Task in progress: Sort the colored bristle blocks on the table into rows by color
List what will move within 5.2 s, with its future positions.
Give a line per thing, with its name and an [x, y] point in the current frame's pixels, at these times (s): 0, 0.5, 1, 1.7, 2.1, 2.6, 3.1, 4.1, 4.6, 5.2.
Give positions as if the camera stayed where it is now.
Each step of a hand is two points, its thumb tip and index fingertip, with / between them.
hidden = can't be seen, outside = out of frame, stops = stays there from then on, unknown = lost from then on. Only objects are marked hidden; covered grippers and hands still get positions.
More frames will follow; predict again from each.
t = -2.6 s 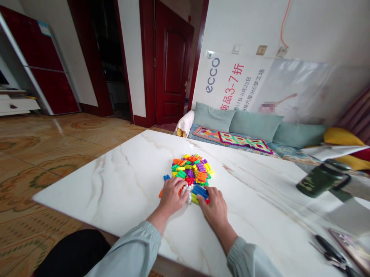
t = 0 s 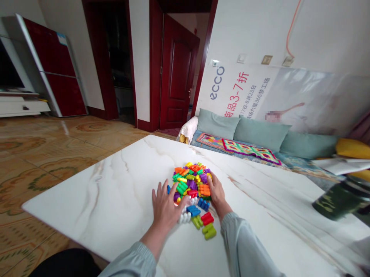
blue bristle block: [203, 205] [203, 205] [203, 205] [198, 202] [220, 202] [222, 180] [216, 172] stops
blue bristle block: [193, 210] [193, 210] [193, 210] [193, 210] [193, 210] [193, 210] [193, 210] [187, 204] [200, 184] [227, 180]
lime bristle block: [209, 231] [209, 231] [199, 235] [201, 222] stops
left hand: [186, 198]/[179, 185] [179, 191]/[175, 184] [179, 192]/[177, 183] [172, 198]/[178, 200] outside [234, 275]/[234, 267] [238, 265]/[244, 262] [226, 266]/[227, 269] [229, 266]/[230, 268] [234, 264]/[243, 261]

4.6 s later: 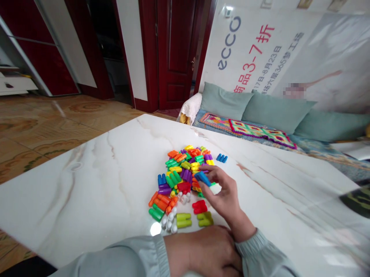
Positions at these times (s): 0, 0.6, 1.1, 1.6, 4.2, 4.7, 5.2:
blue bristle block: [203, 178] [236, 168] [231, 162] stops
purple bristle block: [186, 175] [186, 175] [186, 175] [186, 175] [200, 174] [196, 175] [184, 198]
left hand: outside outside/[257, 276] outside/[257, 275] outside/[250, 272] outside/[243, 275] outside/[238, 275] outside
right hand: [201, 183]/[206, 184] [240, 170]/[239, 164] [236, 164]/[233, 159] [234, 163]/[236, 157] [200, 182]/[204, 170] [204, 182]/[200, 175] [217, 174]/[219, 164]

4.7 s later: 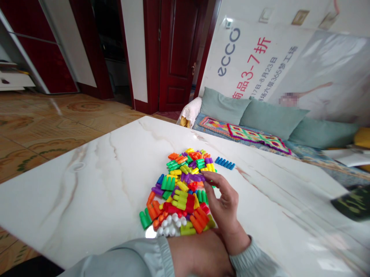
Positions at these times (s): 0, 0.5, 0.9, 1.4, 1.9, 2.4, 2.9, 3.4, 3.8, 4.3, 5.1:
purple bristle block: [198, 178] [191, 204] stops
left hand: outside/[237, 275] outside outside [241, 261]/[238, 264] [184, 164]/[180, 147] [180, 164]/[180, 157] [178, 157]/[181, 152] [180, 164]/[185, 158] [179, 163]/[184, 157] [178, 165]/[183, 157] [180, 167]/[182, 160]
right hand: [207, 184]/[203, 177] [218, 176]/[220, 167] [213, 183]/[213, 174] [217, 179]/[214, 178] [212, 181]/[209, 179] stops

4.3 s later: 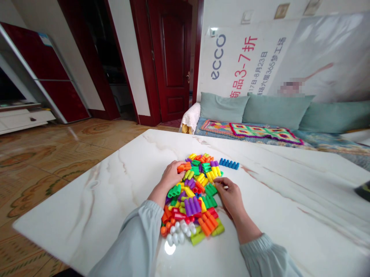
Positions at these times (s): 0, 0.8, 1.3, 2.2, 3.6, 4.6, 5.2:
orange bristle block: hidden hidden hidden [177, 163] [198, 173] [225, 168] [225, 166]
left hand: [183, 172]/[186, 163] [184, 174]/[186, 166] [186, 173]/[191, 166] [184, 163]/[186, 162] [201, 175]/[196, 178] [183, 172]/[184, 161] [194, 172]/[188, 160]
right hand: [216, 183]/[214, 182] [216, 183]/[214, 182] [209, 184]/[214, 171] [209, 183]/[207, 181] [216, 181]/[209, 178] [229, 173]/[227, 169] [229, 168]/[229, 165]

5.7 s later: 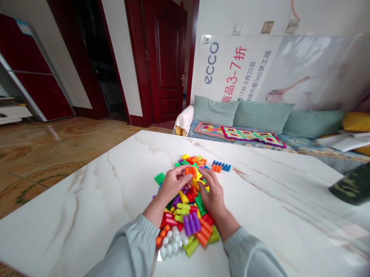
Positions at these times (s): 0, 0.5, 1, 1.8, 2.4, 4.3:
orange bristle block: [190, 172] [186, 179] [186, 179] [186, 179] [186, 178] hidden
orange bristle block: [204, 232] [204, 232] [204, 232] [204, 232] [203, 231] [226, 171]
left hand: [193, 176]/[192, 167] [185, 171]/[186, 173] [180, 168]/[180, 167] [188, 179]/[186, 175] stops
right hand: [202, 182]/[197, 171] [210, 179]/[207, 173] [206, 181]/[204, 180] [212, 180]/[210, 182] [207, 236]/[202, 220] [235, 174]/[234, 174]

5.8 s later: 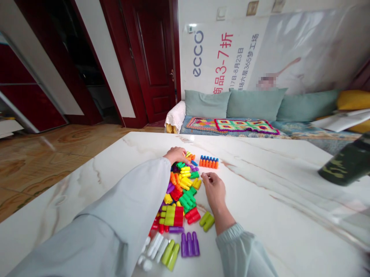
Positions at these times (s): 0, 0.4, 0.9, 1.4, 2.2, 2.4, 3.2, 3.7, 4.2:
orange bristle block: hidden hidden hidden [159, 181] [166, 187] [166, 186] [170, 185] [202, 170] [210, 173]
orange and lime block cluster: [190, 157] [188, 157] [176, 148] [158, 172] [166, 174] [168, 173] [169, 175] [162, 172] [161, 171]
left hand: [189, 164]/[186, 157] [188, 164]/[187, 159] [182, 154]/[181, 150] [153, 166]/[161, 160] [169, 176]/[169, 163] [164, 173]/[168, 163] [163, 175]/[170, 163] [168, 176]/[165, 165] [166, 174]/[164, 164]
right hand: [204, 173]/[203, 178] [204, 173]/[202, 178] [204, 173]/[202, 178] [188, 181]/[193, 167] [178, 188]/[181, 179] [173, 193]/[171, 179] [175, 190]/[173, 186] [203, 171]/[204, 168] [212, 176]/[213, 171]

